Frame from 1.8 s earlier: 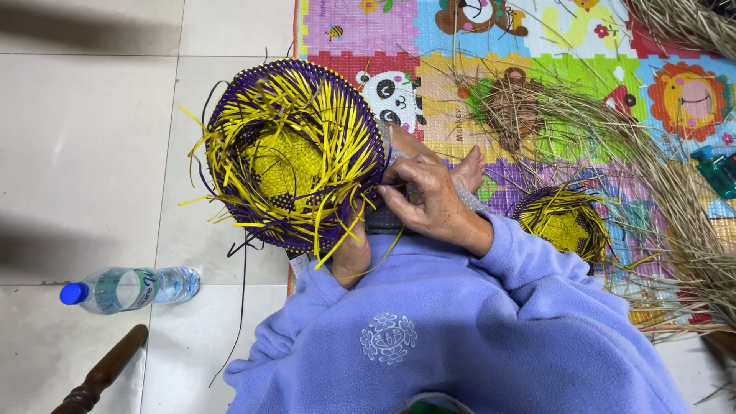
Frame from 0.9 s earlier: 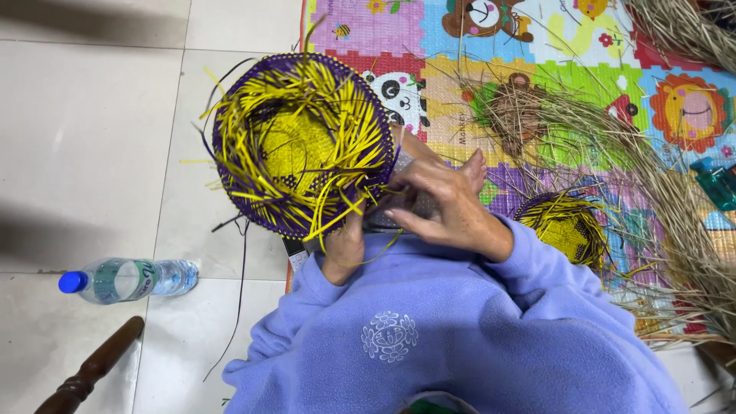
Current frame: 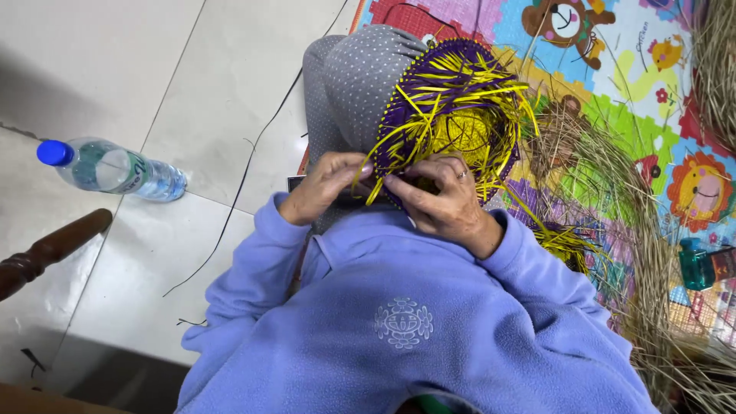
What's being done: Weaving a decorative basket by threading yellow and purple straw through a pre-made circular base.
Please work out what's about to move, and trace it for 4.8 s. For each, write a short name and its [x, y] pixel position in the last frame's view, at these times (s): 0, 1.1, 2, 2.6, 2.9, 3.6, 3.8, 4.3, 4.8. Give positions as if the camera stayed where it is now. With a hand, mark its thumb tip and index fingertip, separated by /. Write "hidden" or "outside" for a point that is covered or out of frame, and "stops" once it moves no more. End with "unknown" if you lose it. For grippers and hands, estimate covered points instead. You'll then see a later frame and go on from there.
left hand: [368, 167]/[381, 178] [380, 181]/[377, 177] [381, 187]/[376, 185] [381, 188]/[379, 184] [382, 185]/[379, 182] [383, 186]/[386, 188] [383, 188]/[385, 186] [384, 187]/[388, 187] [388, 189]/[391, 190]
right hand: [401, 190]/[388, 181] [399, 183]/[390, 166] [403, 187]/[393, 167] [405, 185]/[394, 174] [404, 184]/[395, 174] [400, 180]/[403, 179] stops

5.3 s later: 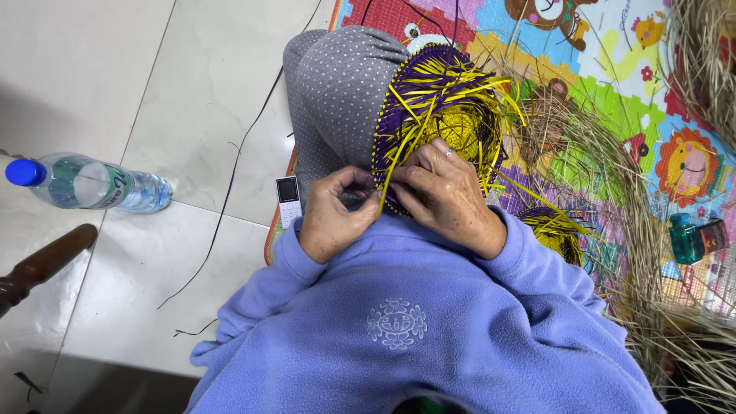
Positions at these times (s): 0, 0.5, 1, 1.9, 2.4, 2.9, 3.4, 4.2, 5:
large yellow and purple woven straw basket: [438, 127] [440, 128] [443, 125] [439, 126] [427, 128] [393, 96] [403, 95] stops
left hand: [381, 196]/[376, 188] [377, 188]/[374, 185] [376, 185]/[372, 183] [374, 178]/[369, 188] [392, 188]/[394, 200] [395, 194]/[396, 207] [393, 190]/[394, 204] [392, 191]/[400, 207] [396, 192]/[403, 207]
right hand: [394, 178]/[392, 177] [394, 178]/[394, 175] [395, 178]/[394, 174] [392, 192]/[393, 181] [398, 209]/[396, 198] [406, 207]/[405, 208] [405, 201]/[406, 196] [411, 194]/[414, 199] [409, 193]/[414, 198]

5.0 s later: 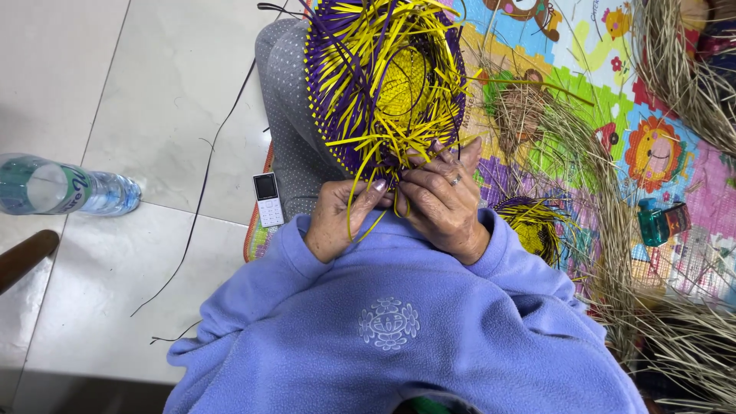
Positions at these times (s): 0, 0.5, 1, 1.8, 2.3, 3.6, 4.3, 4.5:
large yellow and purple woven straw basket: [385, 83] [388, 84] [389, 82] [400, 94] [398, 100] [400, 100] [407, 96] [408, 96]
left hand: [381, 184]/[388, 200] [376, 181]/[385, 198] [376, 181]/[382, 200] [345, 185]/[342, 192] [345, 171]/[350, 184] [360, 195]/[356, 194] [346, 164]/[350, 185] [356, 168]/[356, 189]
right hand: [395, 184]/[399, 190] [397, 186]/[396, 189] [397, 178]/[399, 184] [385, 204]/[380, 194] [370, 188]/[372, 188] [366, 192]/[365, 190] [370, 190]/[370, 192] [373, 194]/[376, 192]

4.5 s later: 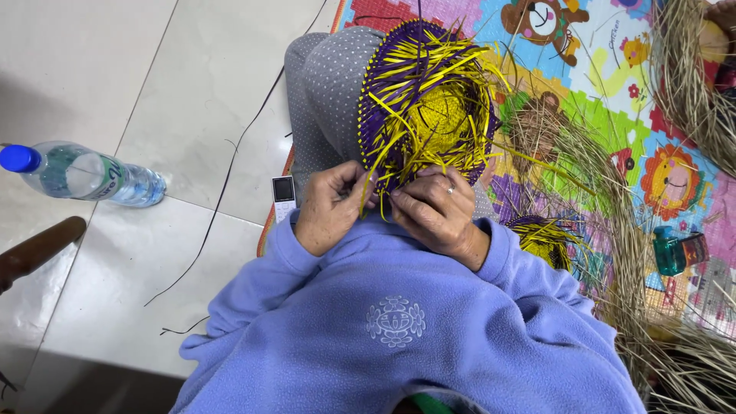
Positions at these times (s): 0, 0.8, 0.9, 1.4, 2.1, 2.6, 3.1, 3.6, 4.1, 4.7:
left hand: [372, 175]/[371, 196] [380, 181]/[380, 202] [380, 180]/[381, 202] [384, 183]/[383, 206] [383, 183]/[386, 206] stops
right hand: [389, 200]/[392, 199] [392, 204]/[396, 202] [393, 200]/[396, 202] [394, 200]/[398, 202] [396, 202]/[401, 200] [398, 202]/[403, 200] [399, 194]/[405, 197] [399, 193]/[402, 194] [400, 200]/[403, 200] [408, 196]/[407, 196]

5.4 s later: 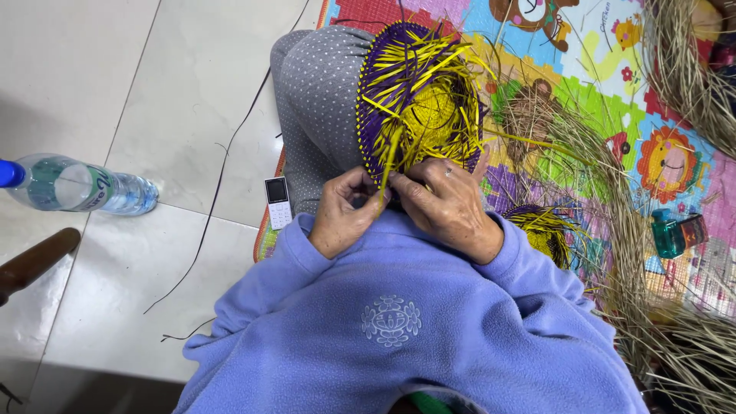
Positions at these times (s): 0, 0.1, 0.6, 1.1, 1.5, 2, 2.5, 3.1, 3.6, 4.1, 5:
large yellow and purple woven straw basket: [420, 110] [420, 112] [421, 115] [426, 117] [419, 125] [413, 126] [413, 126] [412, 127] [413, 125] [414, 127] [382, 76]
left hand: [391, 193]/[382, 194] [387, 194]/[380, 195] [387, 198]/[382, 198] [377, 186]/[375, 202] [375, 183]/[376, 197] [377, 186]/[377, 196] [384, 191]/[380, 202] [363, 177]/[358, 185] [362, 176]/[355, 185] [362, 160]/[356, 181] [357, 148]/[361, 186]
right hand: [405, 184]/[395, 182] [406, 184]/[399, 182] [391, 188]/[399, 190] [381, 184]/[387, 184] [404, 141]/[411, 136] [415, 121]/[411, 119] [414, 120]/[412, 121] [375, 183]/[378, 161] [378, 151]/[383, 150] [398, 177]/[422, 168] [387, 199]/[387, 196]

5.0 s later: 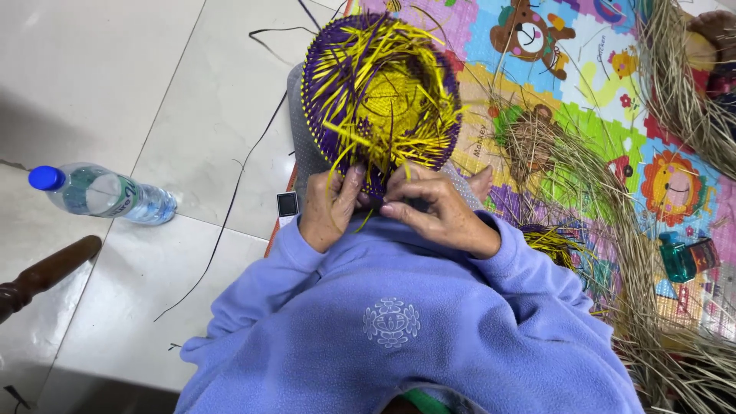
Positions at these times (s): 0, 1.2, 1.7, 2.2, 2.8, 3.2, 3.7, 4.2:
large yellow and purple woven straw basket: [381, 101] [382, 98] [349, 98] [349, 110] [382, 85] [378, 82] [385, 81] [382, 77]
left hand: [359, 165]/[364, 201] [359, 212]/[364, 215] [321, 195]/[325, 191] [327, 201]/[329, 201] [416, 184]/[416, 195] [413, 174]/[412, 199] [422, 174]/[416, 212] [422, 168]/[417, 214]
right hand: [386, 211]/[387, 209] [393, 212]/[392, 214] [386, 238]/[391, 229] [408, 236]/[402, 232] [443, 209]/[443, 206] [437, 195]/[436, 197] [450, 183]/[452, 182] [454, 177]/[453, 179]

